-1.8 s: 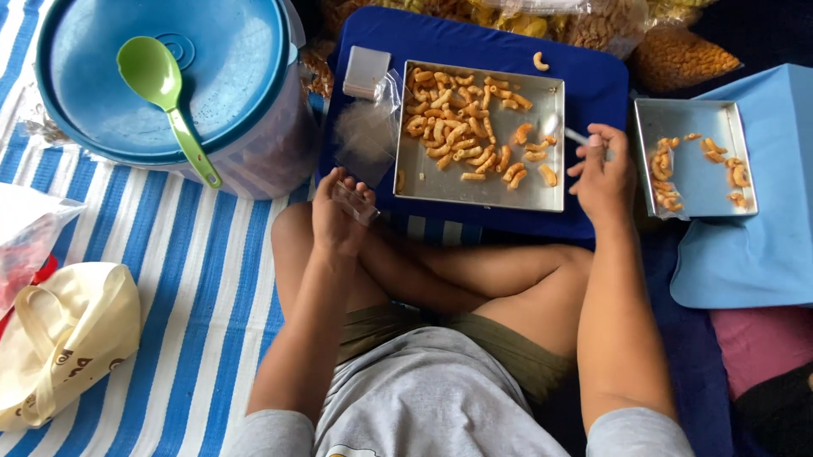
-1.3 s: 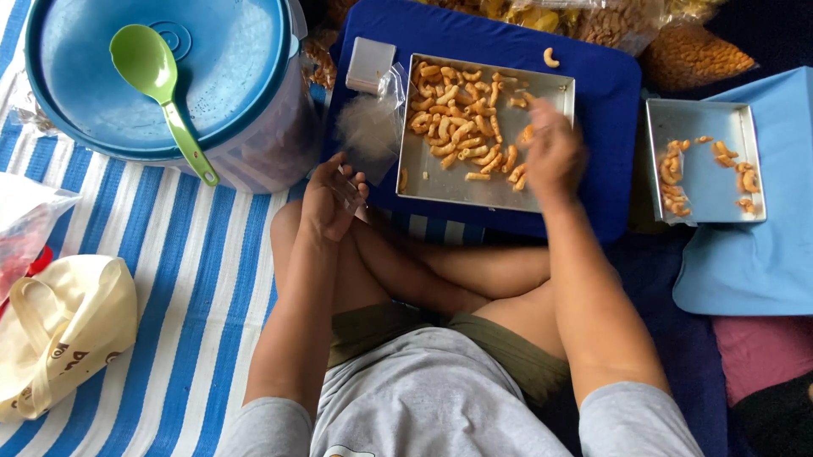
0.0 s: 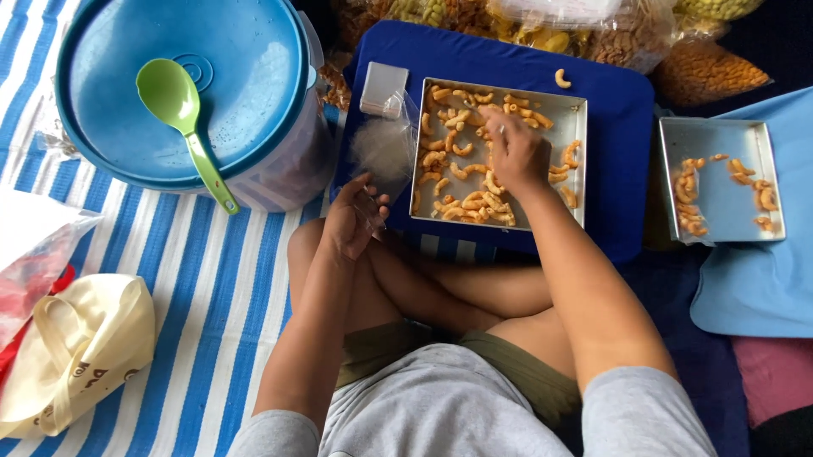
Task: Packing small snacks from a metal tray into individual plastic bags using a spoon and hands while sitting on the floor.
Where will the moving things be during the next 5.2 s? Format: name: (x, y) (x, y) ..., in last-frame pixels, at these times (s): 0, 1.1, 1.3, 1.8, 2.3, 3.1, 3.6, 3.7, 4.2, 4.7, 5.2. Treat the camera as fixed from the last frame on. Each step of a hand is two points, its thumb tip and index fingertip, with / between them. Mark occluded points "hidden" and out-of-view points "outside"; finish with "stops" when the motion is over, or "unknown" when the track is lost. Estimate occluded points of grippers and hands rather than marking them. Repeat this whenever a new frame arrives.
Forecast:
small metal spoon: (493, 126) (499, 141) (516, 148) (493, 164) (483, 180) (551, 181) (559, 204) (560, 204) (532, 212) (517, 201) (519, 197)
small clear plastic bag: (368, 213) (356, 198) (348, 208) (361, 206) (369, 192) (436, 184) (451, 192) (452, 193) (453, 200) (465, 208) (472, 209)
left hand: (361, 181)/(369, 178) (327, 171)/(341, 166) (312, 187)/(331, 175) (331, 183)/(348, 175) (335, 164)/(355, 158) (413, 164)/(414, 157) (437, 181)/(428, 182) (438, 180)/(428, 184) (447, 188)/(440, 190) (451, 195)/(456, 197) (451, 189)/(461, 197)
right hand: (492, 124)/(483, 114) (522, 138)/(510, 136) (526, 157)/(521, 145) (514, 166)/(504, 160) (504, 173)/(491, 173) (583, 179)/(567, 175) (589, 207)/(575, 201) (591, 208)/(576, 202) (565, 207)/(549, 205) (542, 191)/(526, 193) (558, 182)/(541, 184)

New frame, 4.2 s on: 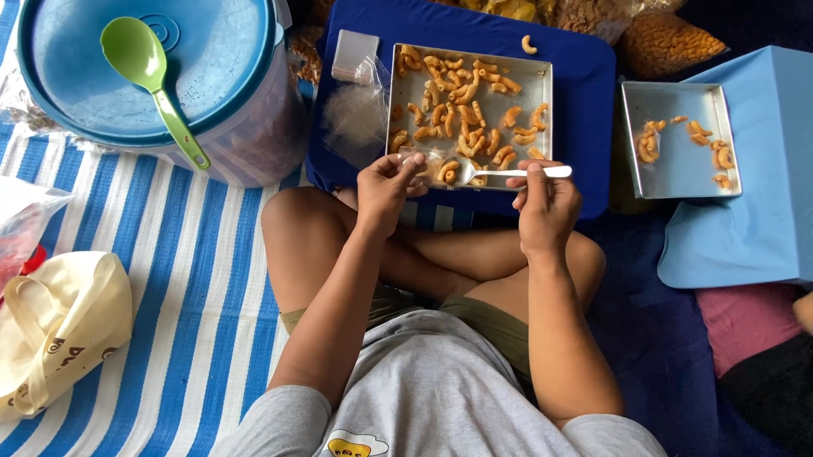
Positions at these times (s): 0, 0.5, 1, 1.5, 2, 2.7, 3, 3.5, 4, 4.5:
small metal spoon: (503, 173) (489, 162) (490, 160) (483, 161) (492, 161) (456, 175) (471, 122) (442, 84) (436, 127) (469, 119)
small clear plastic bag: (429, 169) (441, 178) (447, 177) (443, 171) (458, 178) (430, 173) (378, 167) (357, 178) (360, 175) (374, 162)
left hand: (423, 156)/(416, 160) (427, 164)/(432, 169) (426, 157)/(436, 167) (422, 156)/(436, 171) (470, 214)/(475, 170) (451, 175)/(439, 164) (407, 163)/(390, 161) (385, 179)/(370, 166) (387, 173)/(374, 164) (394, 161)/(384, 149)
right hand: (534, 165)/(519, 165) (512, 150)/(497, 154) (526, 142)/(510, 146) (501, 151)/(490, 155) (492, 160)/(489, 159) (457, 175)/(455, 171) (504, 117)/(493, 120) (457, 89)/(448, 81) (456, 107)/(446, 118) (503, 105)/(490, 110)

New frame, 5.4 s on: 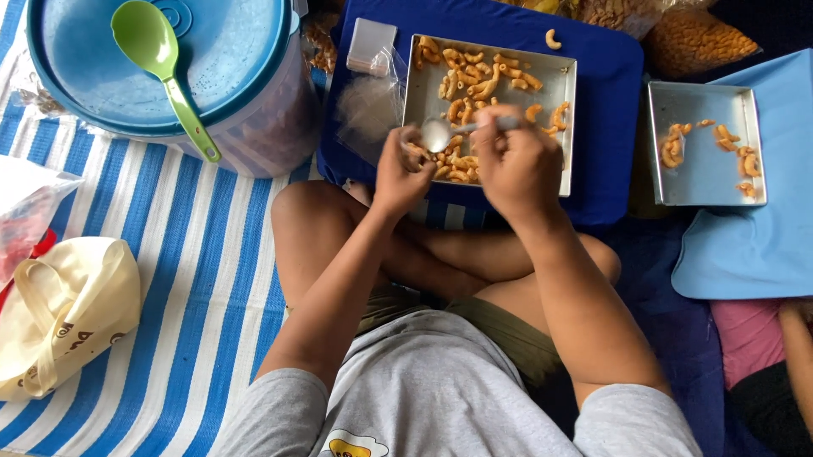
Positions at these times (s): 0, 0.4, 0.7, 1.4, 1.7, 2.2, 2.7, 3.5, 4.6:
small metal spoon: (465, 128) (492, 134) (475, 143) (504, 131) (501, 125) (482, 148) (567, 142) (483, 89) (459, 105)
small clear plastic bag: (413, 151) (368, 155) (365, 155) (372, 158) (377, 168) (366, 178) (374, 187) (378, 191) (395, 197)
left hand: (431, 163)/(419, 133) (389, 164)/(377, 139) (384, 166)/(369, 138) (393, 168)/(378, 139) (399, 176)/(386, 149) (390, 185)/(374, 162) (392, 195)/(381, 168) (393, 203)/(387, 171) (407, 208)/(400, 174)
right hand: (486, 116)/(481, 121) (515, 123)/(506, 130) (494, 129)/(481, 138) (540, 122)/(523, 126) (520, 129)/(510, 122) (504, 151)/(492, 148) (587, 151)/(577, 143) (484, 98)/(482, 92) (487, 91)/(473, 96)

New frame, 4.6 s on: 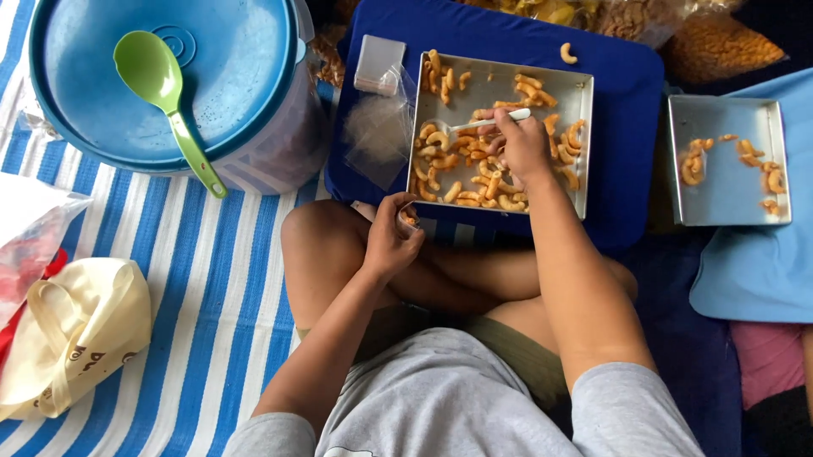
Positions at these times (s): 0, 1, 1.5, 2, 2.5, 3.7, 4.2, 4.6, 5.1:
small metal spoon: (473, 124) (524, 175) (520, 195) (593, 144) (561, 159) (540, 88) (493, 114) (471, 137) (514, 149)
small clear plastic bag: (406, 220) (482, 192) (483, 196) (444, 195) (414, 179) (395, 188) (393, 180) (394, 184) (439, 175)
left hand: (418, 231)/(411, 197) (483, 210)/(480, 163) (491, 219)/(493, 181) (460, 206)/(457, 173) (430, 186)/(419, 158) (413, 199)/(413, 165) (403, 190)/(403, 157) (407, 194)/(407, 162) (443, 195)/(438, 142)
right hand: (501, 111)/(487, 115) (543, 147)/(534, 164) (514, 155)/(533, 160) (637, 110)/(615, 123) (595, 152)/(572, 158) (566, 90)/(552, 87) (500, 101)/(485, 109) (492, 120)/(479, 130) (545, 114)/(529, 136)

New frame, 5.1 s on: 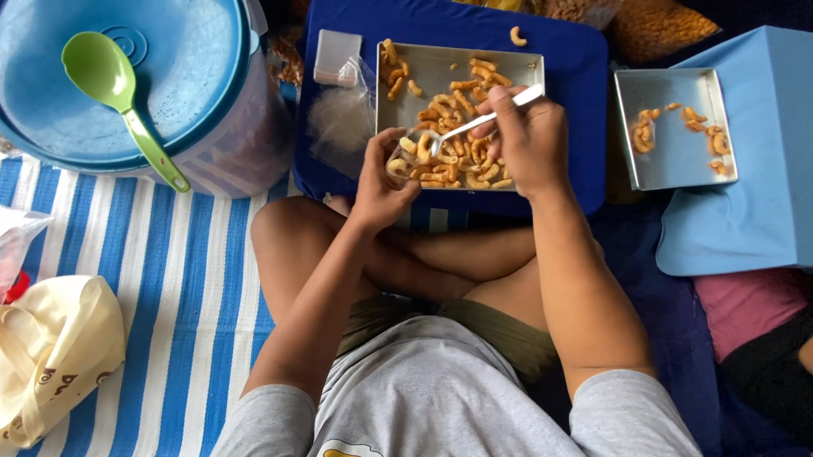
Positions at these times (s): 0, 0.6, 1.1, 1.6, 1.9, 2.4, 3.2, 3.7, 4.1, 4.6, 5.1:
small metal spoon: (470, 124) (471, 144) (485, 135) (512, 96) (477, 118) (546, 184) (641, 200) (648, 225) (667, 238) (659, 230) (669, 265)
small clear plastic bag: (404, 161) (424, 161) (431, 160) (430, 163) (446, 166) (460, 149) (608, 139) (697, 170) (663, 181) stops
left hand: (411, 181)/(399, 127) (433, 177)/(426, 126) (440, 175)/(435, 127) (442, 181)/(442, 130) (438, 192)/(468, 144) (440, 163)/(466, 128) (377, 155)/(383, 154) (318, 162)/(334, 149) (327, 163)/(334, 149) (331, 118)/(322, 110) (324, 152)/(301, 134)
right hand: (495, 87)/(483, 111) (488, 101)/(487, 132) (502, 101)/(505, 121) (553, 93)/(526, 101) (453, 118)/(458, 112) (469, 123)/(473, 134) (632, 125)/(628, 126) (701, 186)/(691, 180) (679, 196)/(665, 204) (751, 202)/(715, 180) (743, 247)/(710, 227)

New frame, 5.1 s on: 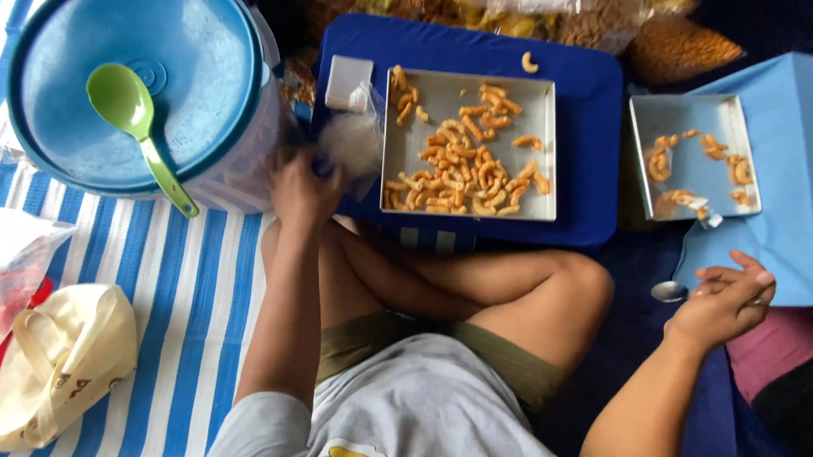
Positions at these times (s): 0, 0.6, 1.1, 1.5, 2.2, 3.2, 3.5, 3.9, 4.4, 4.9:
small metal spoon: (691, 293) (609, 257) (446, 269) (429, 223) (481, 217) (492, 220) (498, 218) (502, 222) (468, 248) (446, 263)
small clear plastic bag: (338, 155) (342, 167) (331, 154) (342, 162) (396, 191) (446, 229) (447, 220) (449, 195) (413, 205) (421, 202)
left hand: (337, 169)/(316, 151) (335, 187)/(319, 167) (331, 167)/(309, 147) (354, 164)/(350, 167) (391, 182)/(386, 184) (453, 222)/(448, 233) (449, 211)/(433, 244) (415, 185)/(414, 182) (387, 175)/(404, 157) (387, 181)/(409, 148)
right hand: (772, 279)/(737, 255) (665, 240)/(628, 223) (433, 242)/(411, 246) (418, 202)/(403, 203) (460, 191)/(435, 190) (456, 205)/(454, 199) (455, 204)/(449, 201) (471, 196)/(472, 193) (443, 236)/(415, 222) (430, 256)/(410, 205)

